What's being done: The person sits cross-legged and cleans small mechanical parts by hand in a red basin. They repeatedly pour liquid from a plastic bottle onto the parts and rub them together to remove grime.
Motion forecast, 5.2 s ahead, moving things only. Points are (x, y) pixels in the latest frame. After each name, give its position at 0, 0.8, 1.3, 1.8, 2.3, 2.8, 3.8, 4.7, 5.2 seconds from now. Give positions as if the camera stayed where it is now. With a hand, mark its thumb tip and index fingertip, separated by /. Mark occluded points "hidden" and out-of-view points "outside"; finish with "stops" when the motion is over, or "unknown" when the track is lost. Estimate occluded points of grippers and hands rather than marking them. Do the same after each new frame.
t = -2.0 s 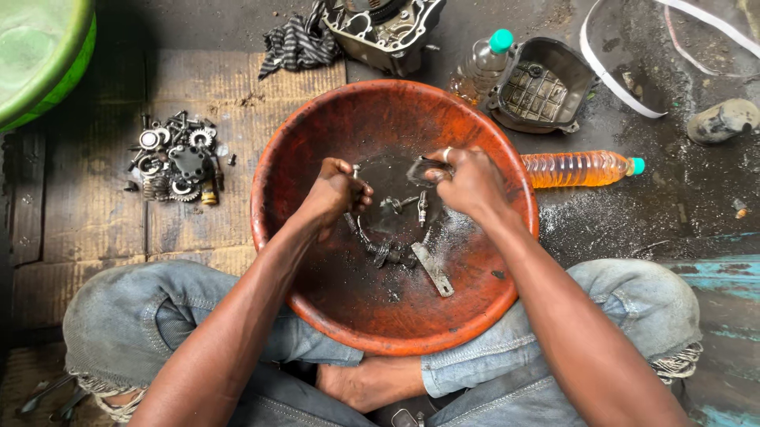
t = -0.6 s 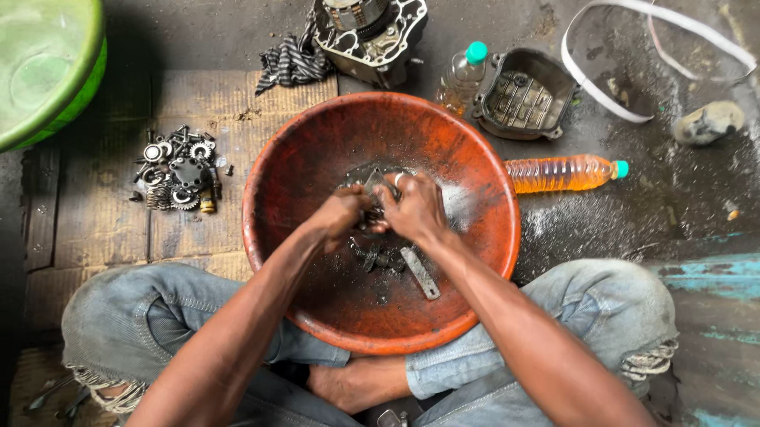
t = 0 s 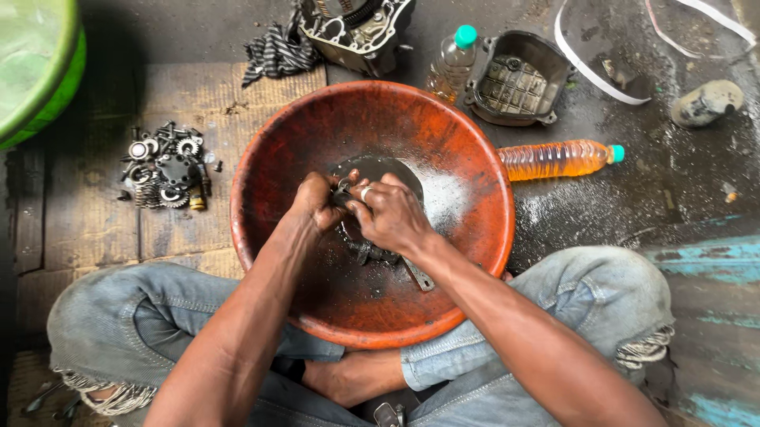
partly filled clear plastic bottle with teal cap: (450, 66) (450, 66) (451, 74) (477, 112) (444, 125) (469, 113) (477, 119) (487, 111) (485, 115)
small stubby scrubbing brush: (346, 196) (394, 214) stops
bunch of small engine valves: (341, 190) (336, 186) (337, 174) (364, 193) (359, 191) (361, 187) (388, 197) (383, 191) (372, 193)
left hand: (334, 182)/(351, 177) (333, 173)/(340, 165) (337, 161)/(354, 153) (352, 168)/(361, 171) (349, 172)/(364, 170) (356, 174)/(366, 166) (384, 175)/(401, 178) (394, 203)/(385, 162) (362, 181)/(373, 164)
right hand: (352, 200)/(351, 193) (453, 125)/(443, 115) (465, 46)/(434, 66) (441, 139)/(453, 104) (418, 158)/(442, 109) (429, 151)/(448, 109) (450, 148)/(463, 102) (460, 138)/(467, 102) (462, 140)/(466, 99)

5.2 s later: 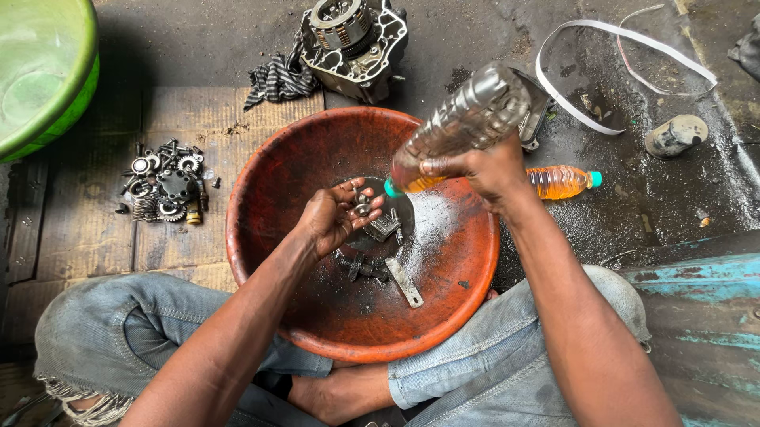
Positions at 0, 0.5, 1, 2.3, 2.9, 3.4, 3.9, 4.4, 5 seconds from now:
partly filled clear plastic bottle with teal cap: (460, 130) (461, 125) (462, 123) (452, 129) (463, 105) (444, 91) (434, 90) stops
bunch of small engine valves: (361, 204) (364, 211) (364, 211) (360, 205) (371, 182) (346, 172) (335, 178) (214, 135) (167, 134)
left hand: (352, 192)/(362, 178) (360, 198)/(377, 182) (359, 202)/(381, 186) (355, 196)/(376, 185) (380, 194)/(379, 188) (358, 189)/(352, 177) (350, 198)/(369, 160) (256, 151)/(261, 125) (171, 159)/(185, 133)
right hand: (441, 154)/(445, 118) (429, 157)/(443, 119) (428, 157)/(442, 120) (420, 163)/(435, 122) (475, 84)/(460, 101) (474, 76)/(448, 94) (418, 168)/(427, 156) (404, 203)/(404, 183) (396, 205)/(398, 185)

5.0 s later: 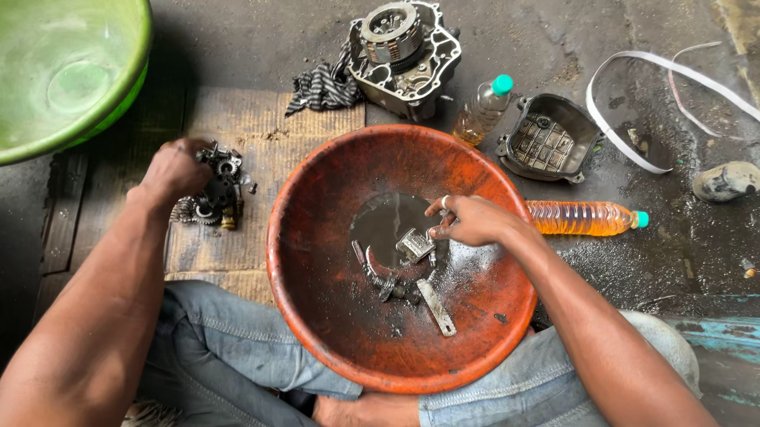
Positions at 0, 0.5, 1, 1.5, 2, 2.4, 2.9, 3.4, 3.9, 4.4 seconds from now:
small stubby scrubbing brush: (414, 246) (414, 246) (410, 249) (414, 236) (429, 210) (422, 210) (382, 218) (390, 222) (382, 235) (381, 231)
bunch of small engine valves: (202, 154) (243, 189) (243, 189) hidden hidden hidden hidden hidden hidden hidden
spark plug: hidden hidden hidden (414, 259) (422, 243) (404, 239) (370, 231) (372, 233) (369, 224) (365, 224)
short dark camshaft: (397, 288) (397, 288) (381, 293) (362, 273) (358, 273) (358, 273) hidden hidden hidden hidden
left hand: (197, 168)/(213, 141) (328, 220)/(341, 193) (365, 300)/(371, 282) (348, 277)/(353, 258) (420, 259)/(405, 245) (399, 244)/(403, 245) (364, 226)/(369, 218) (362, 229)/(373, 220) (357, 226)/(372, 219) (357, 224)/(370, 220)
right hand: (431, 236)/(431, 213) (435, 246)/(432, 219) (425, 267)/(420, 241) (431, 249)/(424, 239) (450, 218)/(453, 213) (427, 222)/(434, 217) (386, 228)/(394, 206) (418, 224)/(389, 217) (413, 235)/(380, 225) (410, 234)/(379, 226)

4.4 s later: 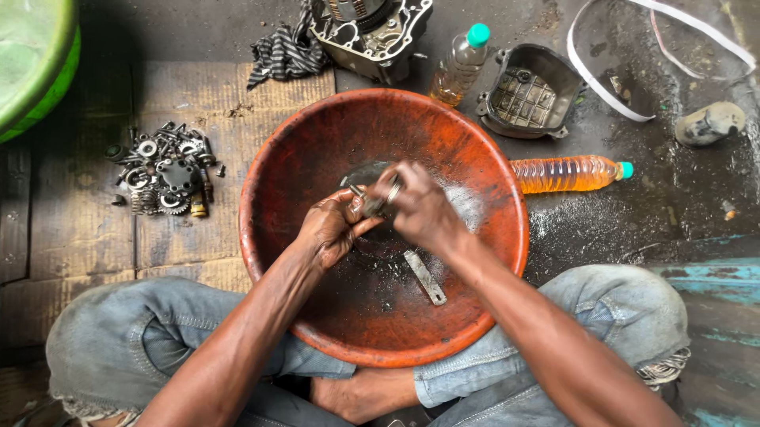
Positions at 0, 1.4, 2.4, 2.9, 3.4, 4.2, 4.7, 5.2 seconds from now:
small stubby scrubbing brush: (376, 202) (379, 202) (408, 190) (381, 196) (384, 197) (384, 189) stops
spark plug: (360, 196) (372, 214) (363, 205) (347, 200) (354, 196) (357, 193) stops
left hand: (352, 197)/(365, 191) (361, 211)/(372, 194) (357, 198)/(371, 193) (355, 203)/(357, 195) (362, 197)/(365, 196) (356, 192)/(363, 189) (357, 194)/(366, 187) (360, 186)/(367, 185)
right hand: (408, 202)/(376, 196) (393, 209)/(376, 194) (423, 203)/(422, 191) (372, 202)/(392, 177) (373, 202)/(397, 195) (377, 196)/(387, 200) (375, 187)/(388, 191) (370, 188)/(389, 192)

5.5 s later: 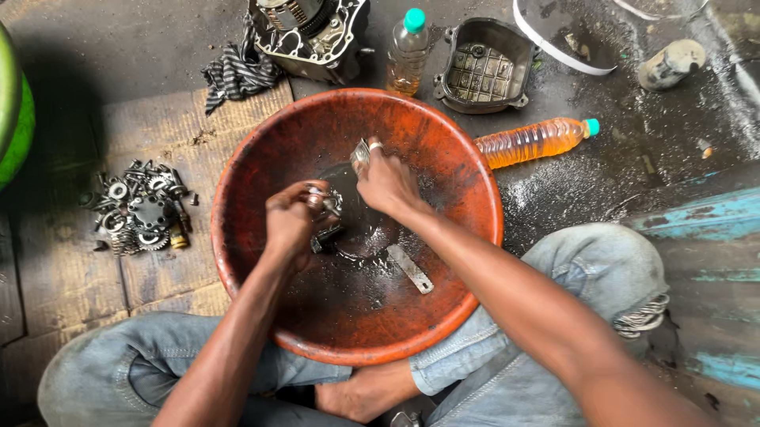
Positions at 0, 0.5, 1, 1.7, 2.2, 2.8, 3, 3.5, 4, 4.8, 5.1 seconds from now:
small stubby scrubbing brush: (360, 155) (343, 192) (350, 188) (347, 192) (337, 195) (328, 208) (355, 191) (334, 203) (342, 192) (328, 207) (365, 181)
right hand: (363, 168)/(377, 152) (331, 201)/(354, 185) (343, 201)/(356, 205) (373, 195)/(352, 185) (366, 191)/(341, 189) (357, 203)/(338, 197) (384, 189)/(357, 182) (372, 196)/(338, 195) (377, 191)/(347, 185) (374, 191)/(344, 188) (399, 186)/(378, 162)

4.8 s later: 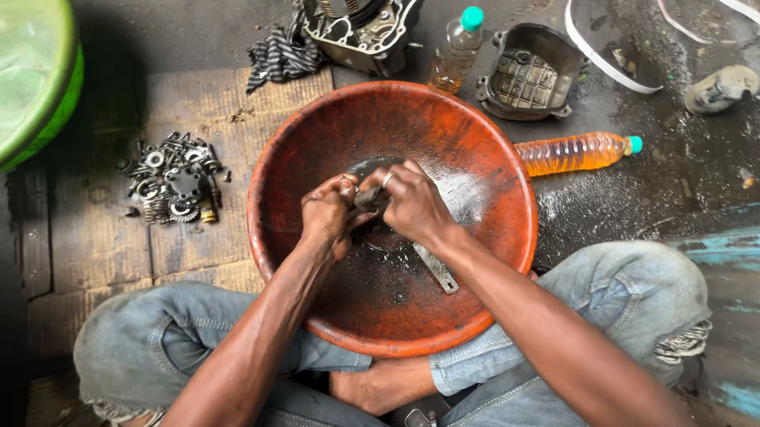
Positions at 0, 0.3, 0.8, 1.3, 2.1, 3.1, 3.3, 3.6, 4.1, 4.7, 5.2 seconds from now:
small stubby scrubbing brush: (368, 197) (404, 174) (411, 176) stops
flat metal blade with a hole: (436, 268) (436, 268) (432, 258) (370, 213) (384, 192) (383, 193) (379, 199) (393, 185) (374, 209) (381, 205) (380, 205)
spark plug: (351, 193) (359, 199) (355, 203) (353, 193) (359, 191) (360, 190) (360, 191) (368, 194) (358, 188) stops
left hand: (345, 191)/(353, 182) (347, 185)/(357, 182) (353, 200)/(357, 182) (360, 202)/(359, 185) (360, 188)/(361, 180) (361, 195)/(360, 185) (360, 192)/(360, 186) stops
right hand: (405, 185)/(376, 180) (429, 182)/(409, 156) (416, 268)/(411, 232) (400, 206)/(364, 209) (411, 202)/(386, 202) (405, 199)/(386, 202) (406, 197)/(384, 203) (422, 179)/(401, 176) (406, 194)/(384, 199) (383, 187)/(386, 188) (383, 187)/(385, 187)

